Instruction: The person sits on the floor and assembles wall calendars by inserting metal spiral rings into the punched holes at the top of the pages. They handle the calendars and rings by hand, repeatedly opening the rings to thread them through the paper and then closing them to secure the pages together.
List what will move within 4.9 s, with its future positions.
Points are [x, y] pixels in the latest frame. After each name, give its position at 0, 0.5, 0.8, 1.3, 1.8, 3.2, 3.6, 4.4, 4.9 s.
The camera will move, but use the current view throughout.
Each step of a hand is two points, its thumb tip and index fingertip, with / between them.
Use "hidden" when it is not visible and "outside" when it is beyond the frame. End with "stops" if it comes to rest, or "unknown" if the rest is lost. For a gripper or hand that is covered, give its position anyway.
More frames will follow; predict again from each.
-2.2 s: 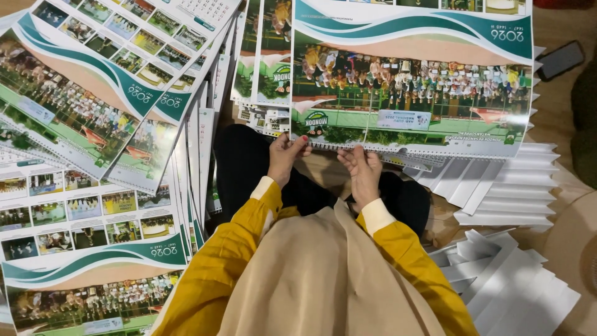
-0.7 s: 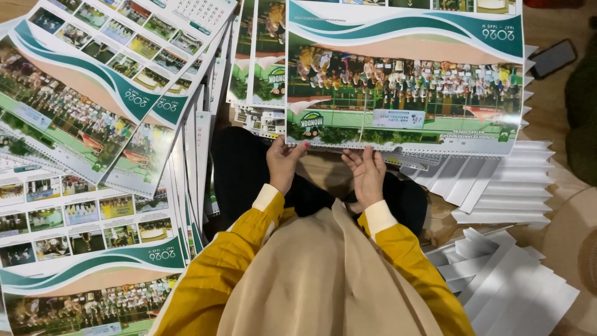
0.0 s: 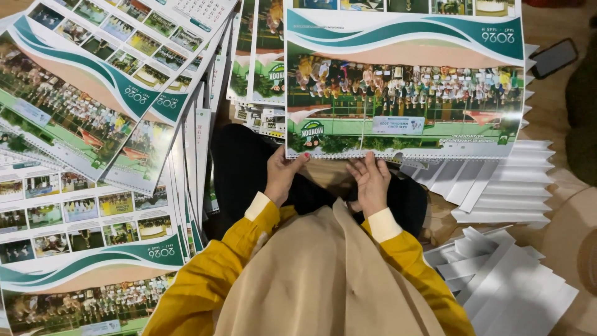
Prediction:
white metal spiral binding strip: [338, 158] [335, 162] [334, 171] [378, 186] [341, 162] [372, 183] [381, 182] [343, 161] [343, 159]
left hand: [310, 153]/[302, 148] [303, 150]/[300, 149] [304, 162]/[301, 141] [298, 164]/[301, 143] [300, 163]/[302, 141] [300, 160]/[299, 146] [332, 211]/[335, 199] [322, 160]/[324, 164] [323, 158]/[323, 160]
right hand: [370, 152]/[373, 162] [370, 154]/[372, 166] [361, 162]/[362, 170] [350, 174]/[357, 167] [313, 159]/[313, 158] [367, 187]/[363, 181] [394, 180]/[385, 175] [378, 156]/[376, 166] [374, 155]/[377, 166]

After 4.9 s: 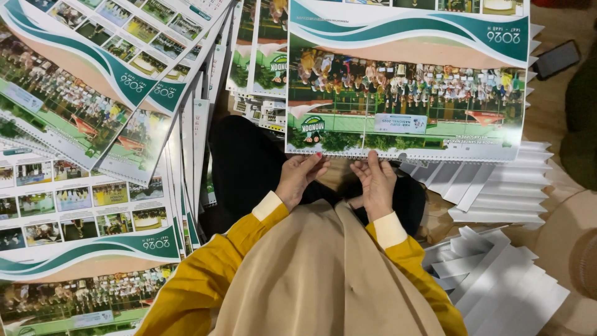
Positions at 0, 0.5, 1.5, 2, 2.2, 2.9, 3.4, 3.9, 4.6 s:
2026 wall calendar with green cover: [408, 58] [409, 57] [409, 60] [409, 56] [409, 55] [407, 55] [410, 55] [410, 57] [358, 57]
white metal spiral binding strip: [340, 156] [341, 156] [341, 156] [340, 157] [340, 157] [341, 157] [344, 157] [344, 158] [271, 148]
left hand: [320, 154]/[320, 157] [321, 152]/[321, 160] [322, 156]/[317, 157] [310, 153]/[304, 149] [305, 154]/[301, 155] [298, 153]/[297, 154] [308, 155]/[302, 158] [327, 156]/[324, 160] [286, 145]/[281, 153]
right hand: [372, 153]/[375, 165] [373, 152]/[374, 164] [374, 154]/[376, 159] [376, 154]/[375, 163] [382, 156]/[381, 165] [370, 152]/[374, 165] [366, 156]/[370, 166] [383, 158]/[379, 157] [461, 198]/[438, 186]

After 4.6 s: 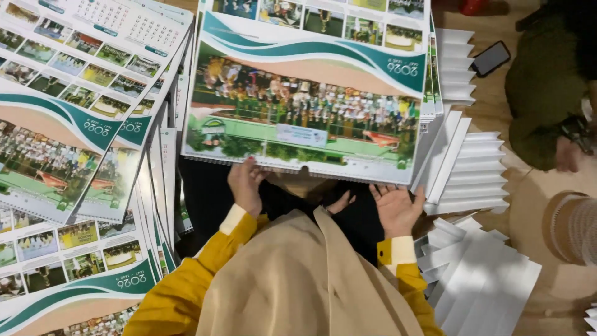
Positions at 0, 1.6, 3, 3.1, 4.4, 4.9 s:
2026 wall calendar with green cover: [308, 70] [210, 58] [246, 85] [226, 88] hidden [173, 142]
white metal spiral binding strip: [239, 163] [100, 147] [73, 113] [57, 134] hidden hidden
left hand: [253, 158]/[249, 166] [133, 154]/[112, 160] [144, 166]/[119, 161] [134, 177]/[106, 175] unknown
right hand: [422, 187]/[400, 179] outside [329, 169]/[325, 161] [315, 171]/[312, 159] [273, 163]/[271, 160] [199, 280]/[194, 271]

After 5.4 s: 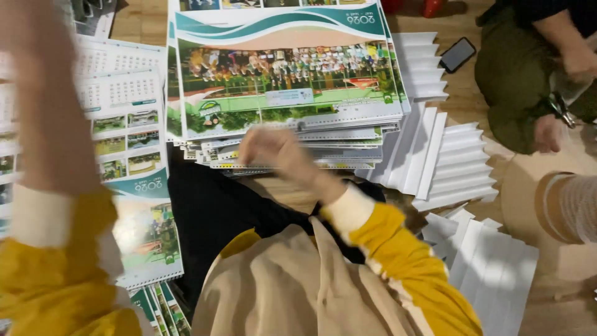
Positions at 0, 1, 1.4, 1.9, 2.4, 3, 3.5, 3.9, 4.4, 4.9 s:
2026 wall calendar with green cover: [283, 42] [288, 65] [296, 62] [279, 80] [280, 79] [281, 78] [283, 74] [284, 69] [275, 57] [276, 59]
left hand: [260, 190]/[319, 120] [310, 136]/[309, 111] [302, 123]/[308, 107] [300, 162]/[307, 138] [302, 155]/[305, 138] [299, 139]/[305, 133] [305, 133]/[305, 134] [311, 150]/[311, 133] [306, 130]/[304, 130] [309, 142]/[306, 142]
right hand: [260, 146]/[250, 161] [398, 111]/[402, 111] [419, 83]/[419, 85] [366, 155]/[370, 146] [360, 150]/[358, 147] [354, 147]/[387, 153] [367, 152]/[363, 146] [355, 146]/[351, 147] [348, 144]/[349, 137] [354, 142]/[348, 142]

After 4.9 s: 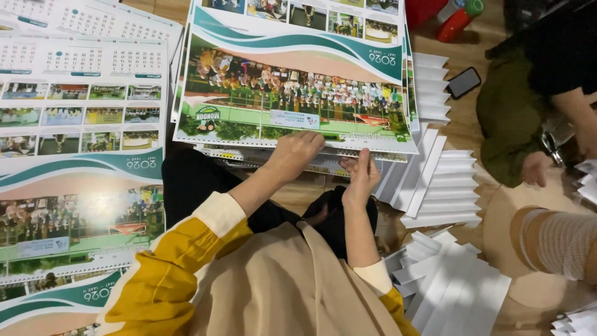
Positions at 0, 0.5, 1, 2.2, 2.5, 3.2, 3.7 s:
2026 wall calendar with green cover: [298, 56] [299, 52] [303, 54] [309, 45] [301, 60] [307, 48] [298, 34]
left hand: [321, 143]/[318, 143] [299, 209]/[299, 200] [268, 177]/[270, 172] [257, 185]/[262, 179] [308, 153]/[309, 134] [318, 139]/[333, 131] [313, 82]/[314, 84]
right hand: [364, 150]/[357, 149] [356, 152]/[354, 155] [359, 147]/[358, 147] [365, 143]/[363, 149] [359, 140]/[358, 145] [351, 149]/[346, 153] [371, 130]/[382, 113]

